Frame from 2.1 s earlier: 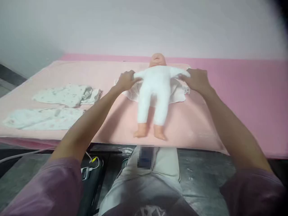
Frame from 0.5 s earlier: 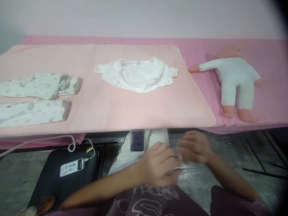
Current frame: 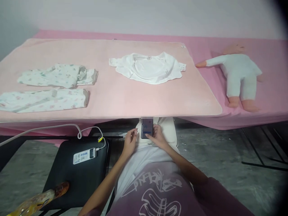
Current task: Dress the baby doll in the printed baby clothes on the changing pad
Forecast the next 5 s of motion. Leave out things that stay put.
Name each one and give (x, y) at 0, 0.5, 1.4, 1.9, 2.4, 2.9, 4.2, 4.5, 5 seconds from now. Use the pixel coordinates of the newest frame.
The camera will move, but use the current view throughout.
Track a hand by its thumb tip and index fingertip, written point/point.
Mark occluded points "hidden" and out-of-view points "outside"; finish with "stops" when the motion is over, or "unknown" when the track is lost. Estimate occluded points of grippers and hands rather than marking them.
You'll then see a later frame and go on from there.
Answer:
left hand: (137, 131)/(137, 130) (141, 124)/(142, 126) (143, 129)/(143, 123) (143, 127)/(144, 123) (142, 127)/(144, 123) (143, 127)/(144, 123) (149, 131)/(145, 123) stops
right hand: (146, 135)/(153, 127) (149, 127)/(149, 130) (148, 129)/(149, 123) (150, 129)/(148, 123) (147, 129)/(149, 123) (148, 132)/(148, 123) (149, 129)/(149, 123) stops

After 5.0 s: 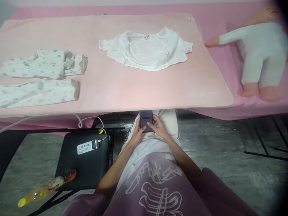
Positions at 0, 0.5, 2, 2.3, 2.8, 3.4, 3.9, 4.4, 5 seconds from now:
left hand: (147, 125)/(143, 115) (141, 122)/(143, 116) (142, 121)/(143, 116) (143, 122)/(143, 116) (142, 121)/(143, 116) (141, 121)/(143, 116) (145, 124)/(143, 116) (141, 121)/(142, 116) (140, 120)/(143, 116)

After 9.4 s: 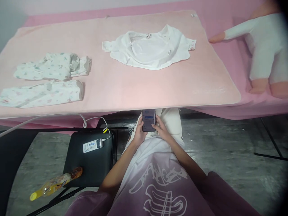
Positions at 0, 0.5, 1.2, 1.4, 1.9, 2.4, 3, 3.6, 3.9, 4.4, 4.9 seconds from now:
left hand: (144, 121)/(145, 116) (145, 121)/(146, 116) (145, 121)/(146, 116) (147, 123)/(146, 115) (146, 123)/(145, 115) (144, 121)/(145, 115) (145, 120)/(146, 115) (145, 121)/(146, 115) (149, 125)/(146, 114) (149, 124)/(146, 115) (144, 120)/(146, 115)

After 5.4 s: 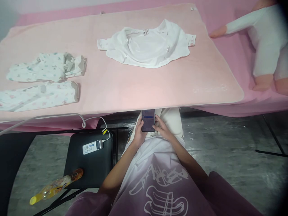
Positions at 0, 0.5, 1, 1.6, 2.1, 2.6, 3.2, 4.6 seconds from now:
right hand: (152, 125)/(151, 114) (151, 125)/(150, 114) (151, 121)/(150, 116) (153, 119)/(151, 116) (146, 109)/(146, 105) (147, 106)/(146, 100) (147, 107)/(145, 100) (163, 111)/(162, 109)

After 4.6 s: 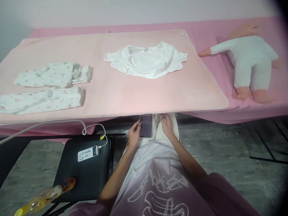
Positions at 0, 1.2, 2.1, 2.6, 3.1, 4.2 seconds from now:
white baby shirt with pink print: (146, 61) (146, 61) (146, 61) (147, 62) (148, 65) (146, 50)
left hand: (141, 123)/(141, 120) (141, 124)/(140, 122) (138, 123)/(145, 121) (120, 57)/(112, 52) (126, 50)/(121, 49) (134, 16)/(129, 23)
right hand: (161, 117)/(159, 115) (165, 128)/(163, 123) (206, 125)/(204, 134) (175, 62)/(178, 62) unknown

